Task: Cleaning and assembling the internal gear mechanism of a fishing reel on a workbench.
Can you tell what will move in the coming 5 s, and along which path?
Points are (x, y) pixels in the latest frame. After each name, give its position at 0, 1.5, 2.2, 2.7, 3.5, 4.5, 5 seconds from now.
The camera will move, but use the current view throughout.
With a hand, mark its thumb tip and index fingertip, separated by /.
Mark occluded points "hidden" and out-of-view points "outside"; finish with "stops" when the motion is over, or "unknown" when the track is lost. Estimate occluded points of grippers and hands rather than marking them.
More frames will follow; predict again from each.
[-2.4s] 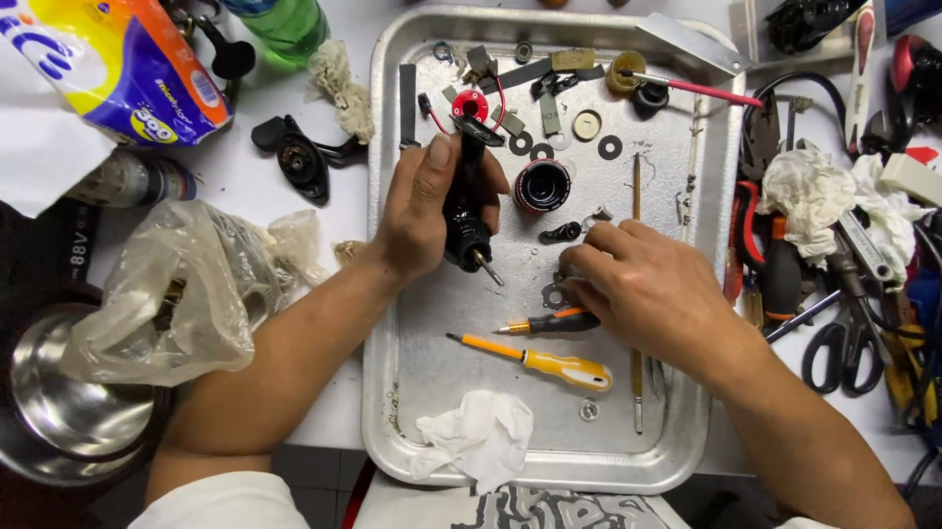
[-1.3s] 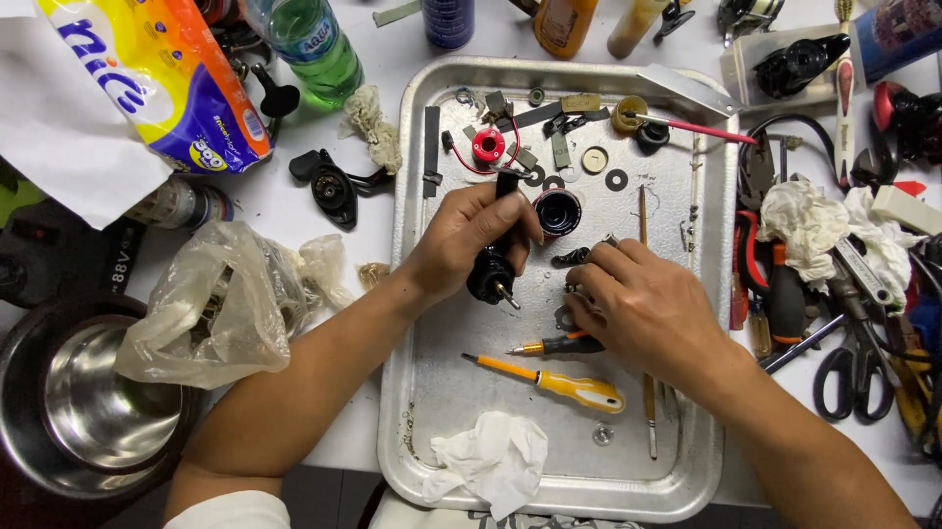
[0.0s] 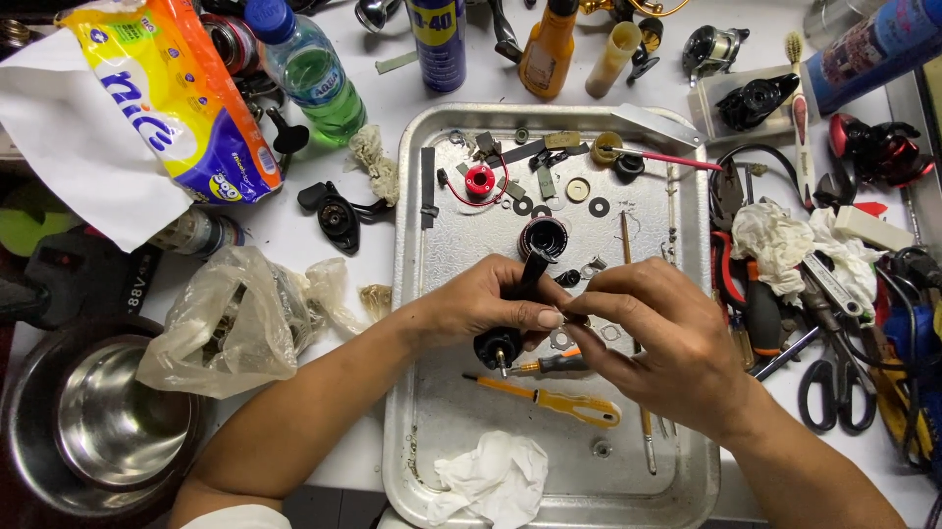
black fishing reel body: (499, 338) (498, 327) (507, 293) (515, 291) (523, 296) (525, 306) (528, 316)
small metal ring: (565, 316) (562, 305) (581, 293) (577, 286) (549, 299) (547, 314) hidden
left hand: (553, 322)/(572, 315) (552, 305)/(558, 298) (527, 222)/(544, 238) (533, 235)/(543, 228) (539, 241)/(548, 233) (544, 258)/(560, 238) (550, 308)/(572, 236)
right hand: (564, 321)/(572, 302) (561, 311)/(561, 293) (584, 303)/(586, 284) (578, 301)/(578, 279) (559, 309)/(551, 290) (548, 319)/(546, 305) (548, 334)/(552, 318)

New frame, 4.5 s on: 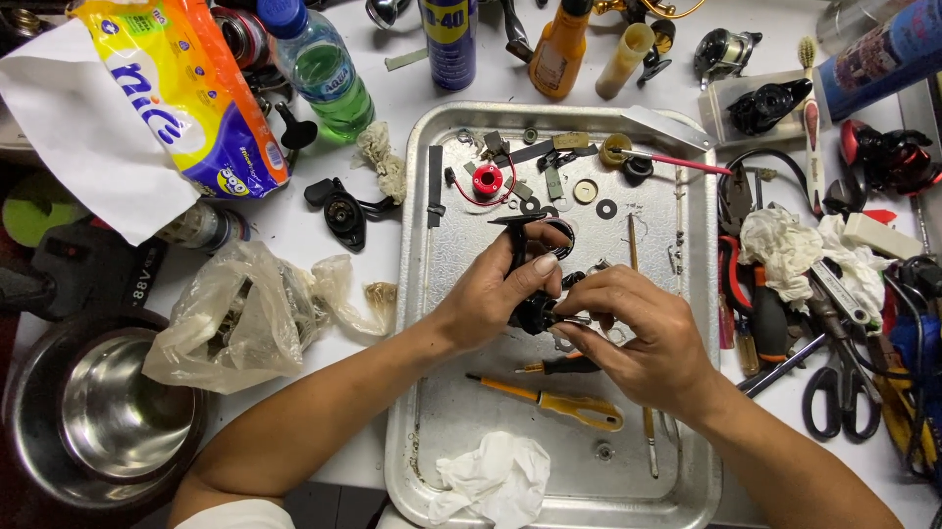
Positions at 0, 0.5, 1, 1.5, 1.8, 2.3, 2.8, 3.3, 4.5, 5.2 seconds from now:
black fishing reel body: (531, 307) (535, 318) (535, 319) (539, 316) (540, 312) (538, 309) (538, 313) (501, 287) (484, 285) (479, 279)
yellow-handled screwdriver: (555, 401) (555, 401) (555, 401) (555, 401) (555, 401) (555, 401) (555, 401) (555, 401) (674, 309) (526, 410)
left hand: (552, 260)/(568, 240) (558, 311)/(581, 238) (553, 314)/(583, 239) (554, 317)/(579, 234) (549, 327)/(572, 226) (553, 332)/(570, 227) (554, 339)/(569, 214) (497, 249)/(523, 172) (484, 229)/(518, 192) (466, 211)/(508, 191)
right hand: (555, 321)/(554, 307) (555, 336)/(560, 320) (563, 332)/(561, 316) (560, 342)/(565, 314) (576, 337)/(576, 307) (570, 340)/(570, 307) (564, 341)/(568, 308) (561, 344)/(556, 327) (673, 322)/(687, 269) (531, 432)/(527, 404)

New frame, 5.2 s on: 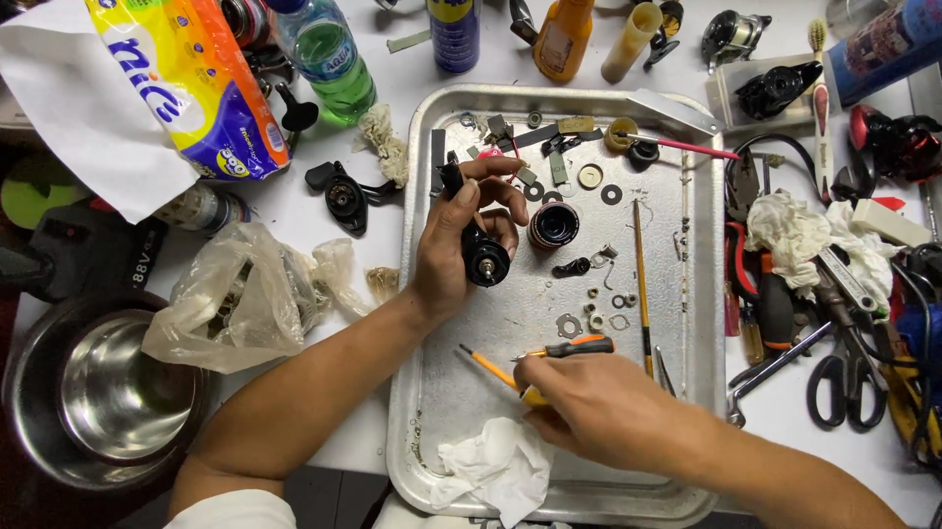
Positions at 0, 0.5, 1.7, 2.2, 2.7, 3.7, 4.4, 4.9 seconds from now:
black fishing reel body: (484, 259) (486, 261) (483, 267) (486, 261) (500, 271) stops
long yellow paintbrush: (645, 332) (645, 332) (838, 262) (858, 166) (745, 299) (672, 307) (679, 328) (663, 330)
left hand: (472, 188)/(514, 169) (476, 192)/(524, 178) (476, 196)/(526, 194) (478, 190)/(527, 196) (498, 200)/(543, 210) (494, 198)/(541, 217) (478, 185)/(534, 205) (482, 188)/(531, 208)
right hand: (535, 416)/(531, 388) (654, 302)/(676, 285) (818, 214)/(819, 173) (804, 186)/(790, 175) (700, 314)/(656, 295) (629, 310)/(607, 299) (637, 325)/(620, 316) (627, 323)/(604, 315)

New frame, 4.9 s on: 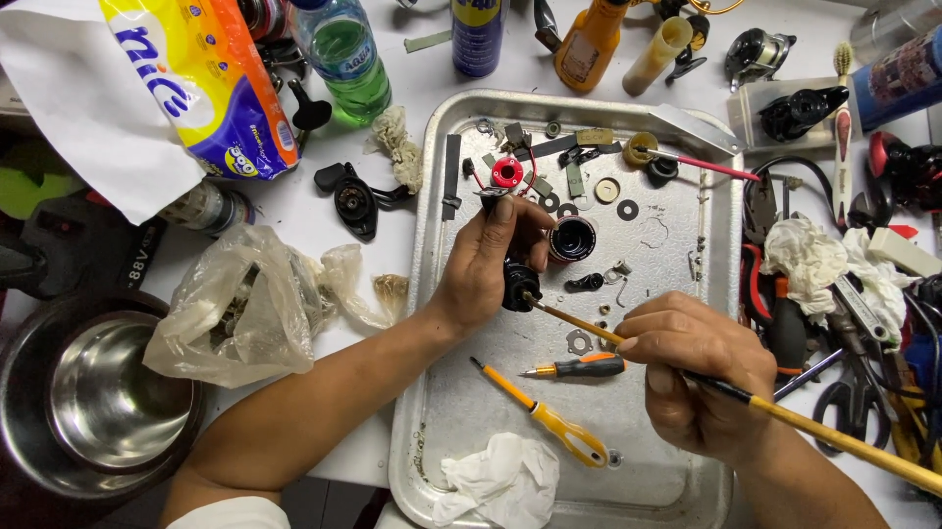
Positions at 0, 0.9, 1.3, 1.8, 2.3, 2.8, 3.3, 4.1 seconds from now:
long yellow paintbrush: (712, 382) (721, 395) (720, 401) (878, 290) (713, 238) (729, 169) (721, 166) (712, 157)
left hand: (506, 207)/(553, 227) (509, 210)/(559, 231) (509, 211)/(559, 232) (508, 208)/(555, 235) (512, 215)/(555, 244) (508, 211)/(554, 243) (511, 212)/(555, 244) (523, 223)/(565, 247)
right hand: (662, 363)/(634, 349) (664, 377)/(637, 359) (662, 380)/(634, 363) (820, 284)/(788, 288) (705, 267)/(738, 274) (727, 182)/(759, 182) (717, 186)/(765, 182) (550, 343)/(557, 315)

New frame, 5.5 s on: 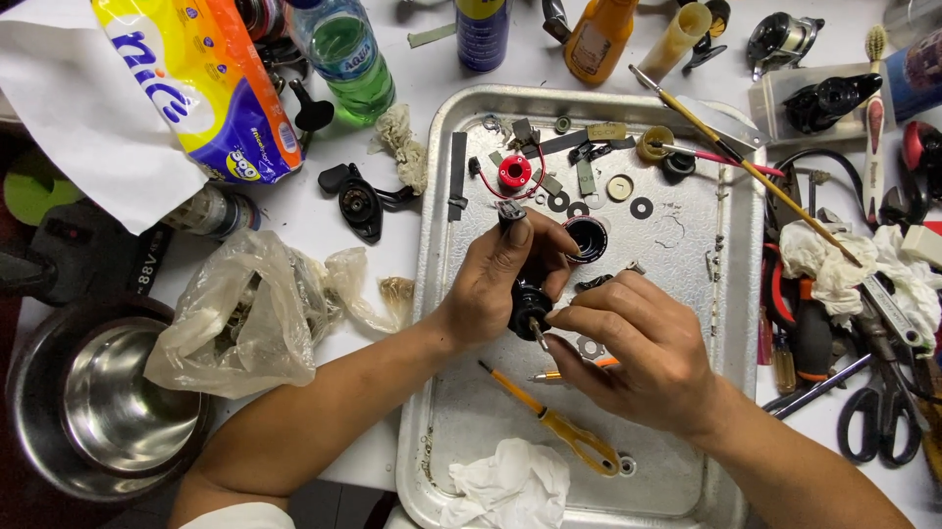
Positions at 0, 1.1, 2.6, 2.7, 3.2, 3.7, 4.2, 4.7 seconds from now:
black fishing reel body: (528, 309) (544, 298) (545, 312) stops
left hand: (524, 229)/(572, 251) (534, 225)/(575, 248) (550, 241)/(582, 250) stops
right hand: (546, 335)/(556, 318) (558, 331)/(576, 298) (573, 327)/(577, 304) (573, 324)/(573, 308) (577, 330)/(577, 316) stops

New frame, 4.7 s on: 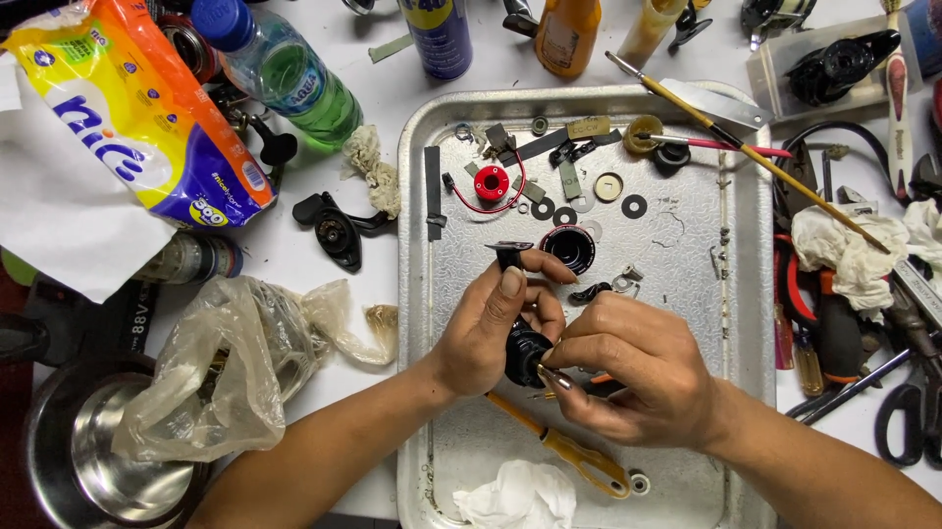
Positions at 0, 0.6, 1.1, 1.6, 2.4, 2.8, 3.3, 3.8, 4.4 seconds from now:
black fishing reel body: (525, 353) (526, 353) (526, 352) (527, 353) (508, 342) (495, 333) (503, 329) (496, 338) (474, 333)
left hand: (517, 277)/(568, 279) (517, 279)/(568, 278) (515, 278)/(566, 276) (520, 278)/(571, 277) (494, 273)/(553, 268) (472, 258)/(541, 263) (481, 253)/(531, 258) (471, 267)/(538, 273) (424, 246)/(522, 266)
right hand: (552, 373)/(552, 356) (548, 372)/(551, 355) (551, 368)/(551, 353) (551, 367)/(552, 355) (549, 371)/(561, 339) (599, 325)/(598, 310) (670, 281)/(681, 256) (788, 271)/(813, 246) (789, 272)/(812, 248)

